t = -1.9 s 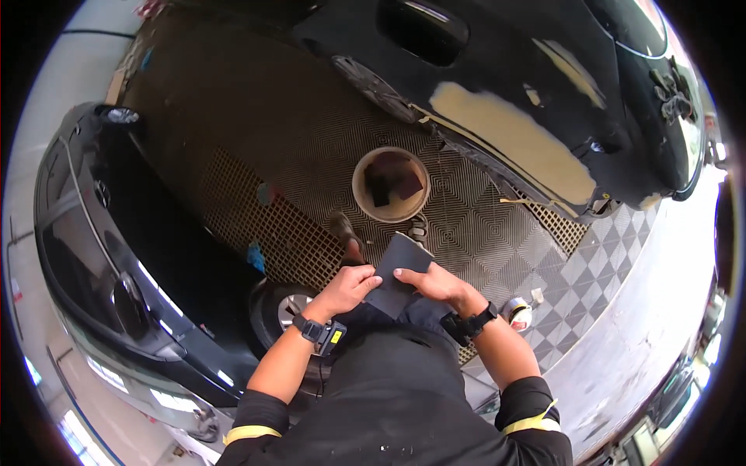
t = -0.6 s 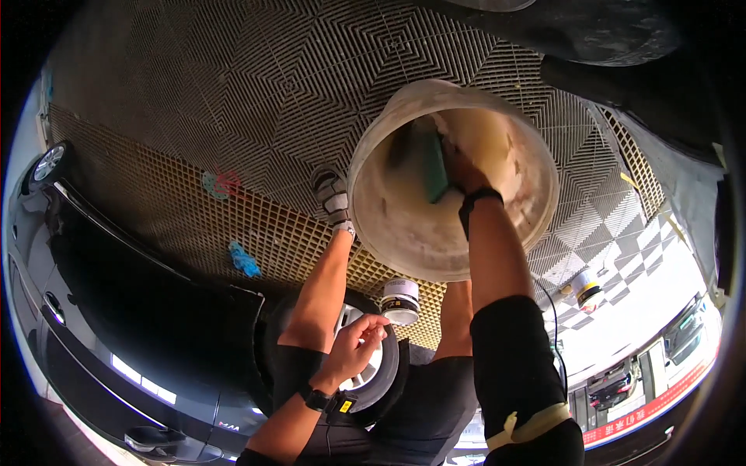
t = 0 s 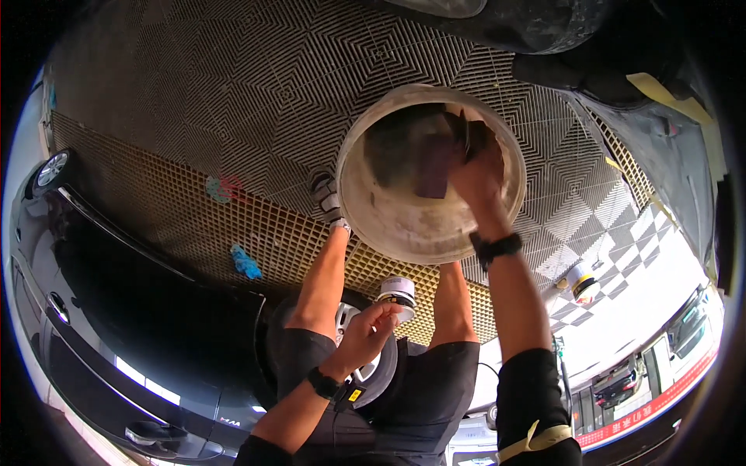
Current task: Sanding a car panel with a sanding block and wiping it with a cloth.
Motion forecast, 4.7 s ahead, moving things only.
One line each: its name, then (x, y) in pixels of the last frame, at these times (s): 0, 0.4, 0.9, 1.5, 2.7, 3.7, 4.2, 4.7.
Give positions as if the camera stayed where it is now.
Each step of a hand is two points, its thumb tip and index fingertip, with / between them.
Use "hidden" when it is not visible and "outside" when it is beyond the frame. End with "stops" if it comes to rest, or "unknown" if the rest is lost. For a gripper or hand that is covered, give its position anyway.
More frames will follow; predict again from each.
sanding block wrapped in dark sandpaper: (469, 137) (404, 148) (453, 228) (457, 157) hidden hidden hidden hidden
grey-green cloth: hidden hidden (404, 203) (367, 169) hidden hidden hidden hidden
left hand: (395, 318)/(399, 311) (382, 315)/(386, 307) (402, 231)/(394, 203) (392, 198)/(378, 187) unknown
right hand: (454, 143)/(460, 130) (375, 151)/(379, 141) (447, 235)/(445, 203) (449, 171)/(454, 161) unknown

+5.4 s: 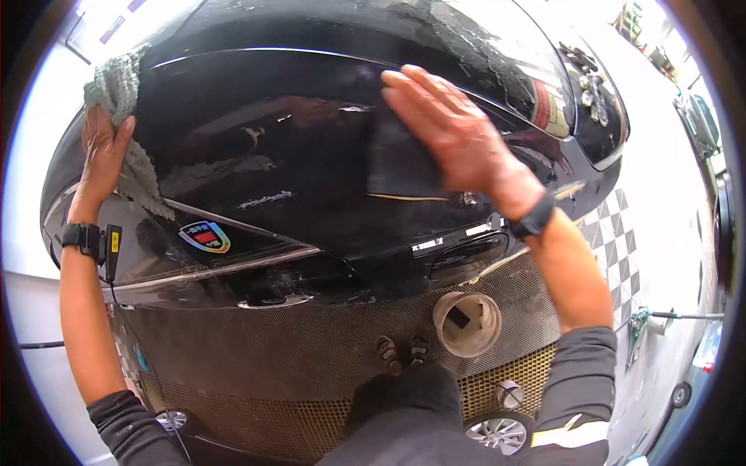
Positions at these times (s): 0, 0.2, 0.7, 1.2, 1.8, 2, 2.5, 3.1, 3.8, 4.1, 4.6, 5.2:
sanding block wrapped in dark sandpaper: (410, 151) (439, 158) (392, 149) (311, 129) (236, 156) (296, 211) (297, 243) (262, 211) (252, 217) (380, 177) (414, 184) (384, 187)
grey-green cloth: (126, 126) (130, 121) (144, 139) (147, 155) (149, 167) (155, 172) (158, 174) (165, 169) (144, 132) (136, 126) (120, 126) (110, 122)
left hand: (126, 122)/(99, 98) (135, 119)/(108, 95) (137, 113)/(107, 88) (148, 108)/(116, 66) (148, 106)/(118, 59) (151, 108)/(132, 61) (147, 106)/(126, 61) (149, 102)/(136, 61) (137, 110)/(126, 80) (134, 99)/(118, 74) (118, 110)/(94, 80) (111, 115)/(91, 90)
right hand: (431, 149)/(391, 91) (447, 160)/(425, 98) (412, 147)/(371, 82) (325, 131)/(306, 50) (263, 139)/(232, 85) (314, 210)/(289, 171) (316, 233)/(283, 206) (280, 200)/(240, 170) (280, 220)/(264, 165) (358, 190)/(399, 161) (397, 203)/(433, 174) (395, 192)/(437, 158)

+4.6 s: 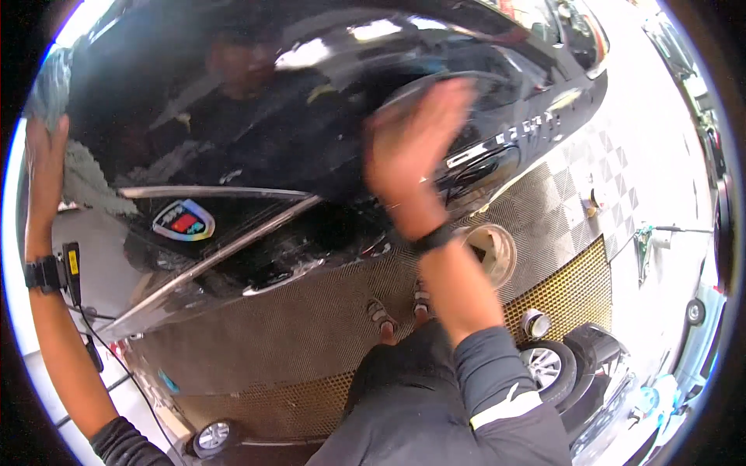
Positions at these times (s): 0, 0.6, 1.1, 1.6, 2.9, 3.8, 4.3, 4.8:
sanding block wrapped in dark sandpaper: (408, 107) (377, 111) (436, 56) (498, 66) (188, 80) (344, 40) (233, 104) (219, 48)
grey-green cloth: (68, 146) (59, 148) (50, 159) (50, 164) (78, 135) (78, 137) (84, 134) (102, 128)
right hand: (392, 132)/(426, 92) (390, 116)/(431, 68) (447, 67)/(476, 19) (505, 66)/(512, 26) (251, 73)/outside (383, 40)/outside (277, 104)/(238, 19) (250, 56)/outside

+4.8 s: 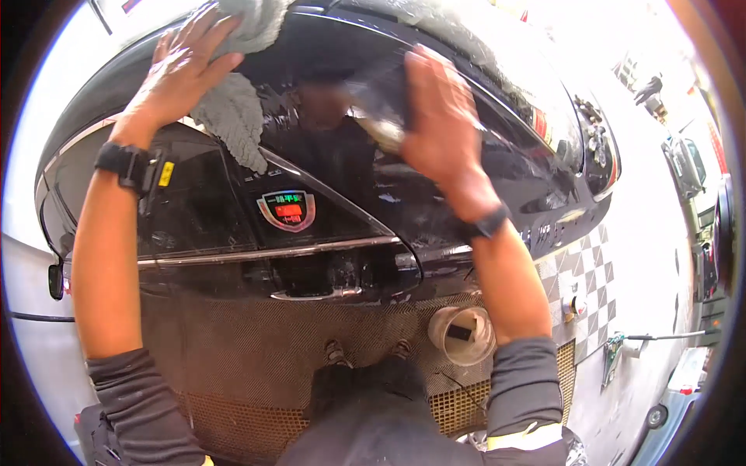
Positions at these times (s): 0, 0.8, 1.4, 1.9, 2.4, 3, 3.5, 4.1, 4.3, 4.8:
sanding block wrapped in dark sandpaper: (389, 103) (337, 75) (323, 162) (408, 173) (449, 214) (557, 184) (563, 181) (567, 190) stops
grey-green cloth: (237, 84) (185, 90) (162, 93) (127, 80) (129, 77) (133, 74) (120, 77) (116, 78) (115, 79) (108, 81)
left hand: (228, 63)/(221, 17) (159, 55)/(150, 28) (147, 61)/(145, 30) (123, 65)/(116, 41) unknown
right hand: (401, 120)/(413, 57) (373, 102)/(372, 31) (351, 168)/(357, 96) (413, 194)/(452, 145) (455, 221)/(492, 203) (549, 196)/(571, 183) (557, 186)/(572, 173) (567, 202)/(575, 179) (566, 205)/(575, 182) (563, 203)/(576, 186)

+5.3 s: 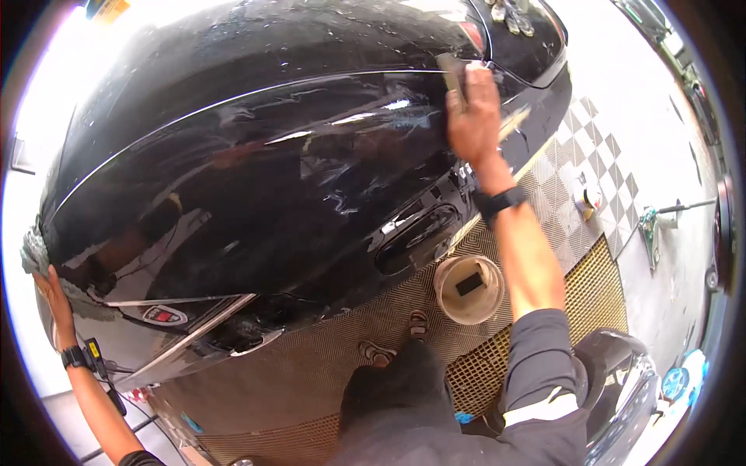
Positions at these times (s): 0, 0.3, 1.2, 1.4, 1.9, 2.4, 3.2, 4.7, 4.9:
sanding block wrapped in dark sandpaper: (456, 79) (455, 87) (366, 120) (378, 122) (478, 80) (316, 144) (170, 202) (229, 268) (333, 265)
grey-green cloth: (49, 274) (49, 267) (45, 276) (43, 270) (51, 275) (62, 279) (77, 269) (87, 289) (86, 292)
right hand: (452, 92)/(467, 62) (436, 98)/(449, 65) (388, 122)/(379, 71) (405, 121)/(393, 68) (491, 82)/(479, 54) (324, 138)/(321, 79) (175, 186)/(130, 152) (253, 263)/(203, 233) (344, 263)/(311, 238)

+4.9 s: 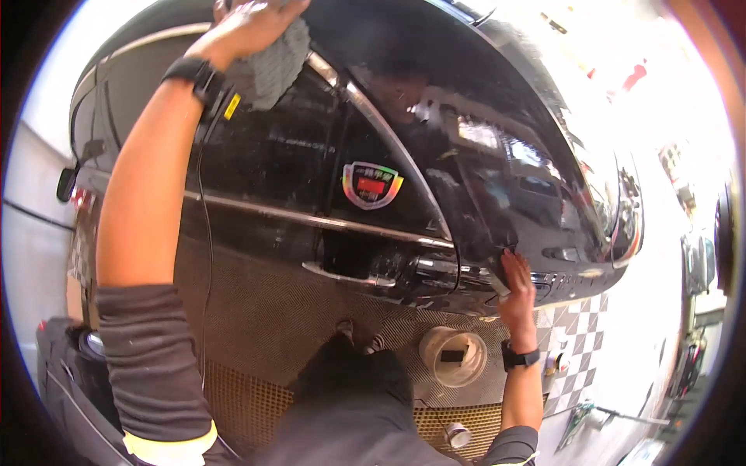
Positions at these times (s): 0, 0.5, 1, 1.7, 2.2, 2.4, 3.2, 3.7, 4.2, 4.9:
sanding block wrapped in dark sandpaper: (501, 270) (484, 149) (442, 89) (520, 184) (374, 125) (387, 150) (429, 186) (536, 248) (567, 254) (509, 253)
grey-green cloth: (277, 61) (264, 51) (264, 35) (275, 29) (275, 10) (261, 0) outside outside outside outside
left hand: (301, 0)/outside (279, 5)/outside outside outside outside outside outside outside outside outside
right hand: (504, 274)/(509, 246) (476, 150)/(516, 137) (432, 107)/(460, 81) (509, 199)/(530, 185) (373, 139)/(423, 102) (389, 166)/(424, 125) (405, 189)/(473, 191) (513, 226)/(527, 251) (563, 243)/(562, 257) (496, 242)/(527, 259)

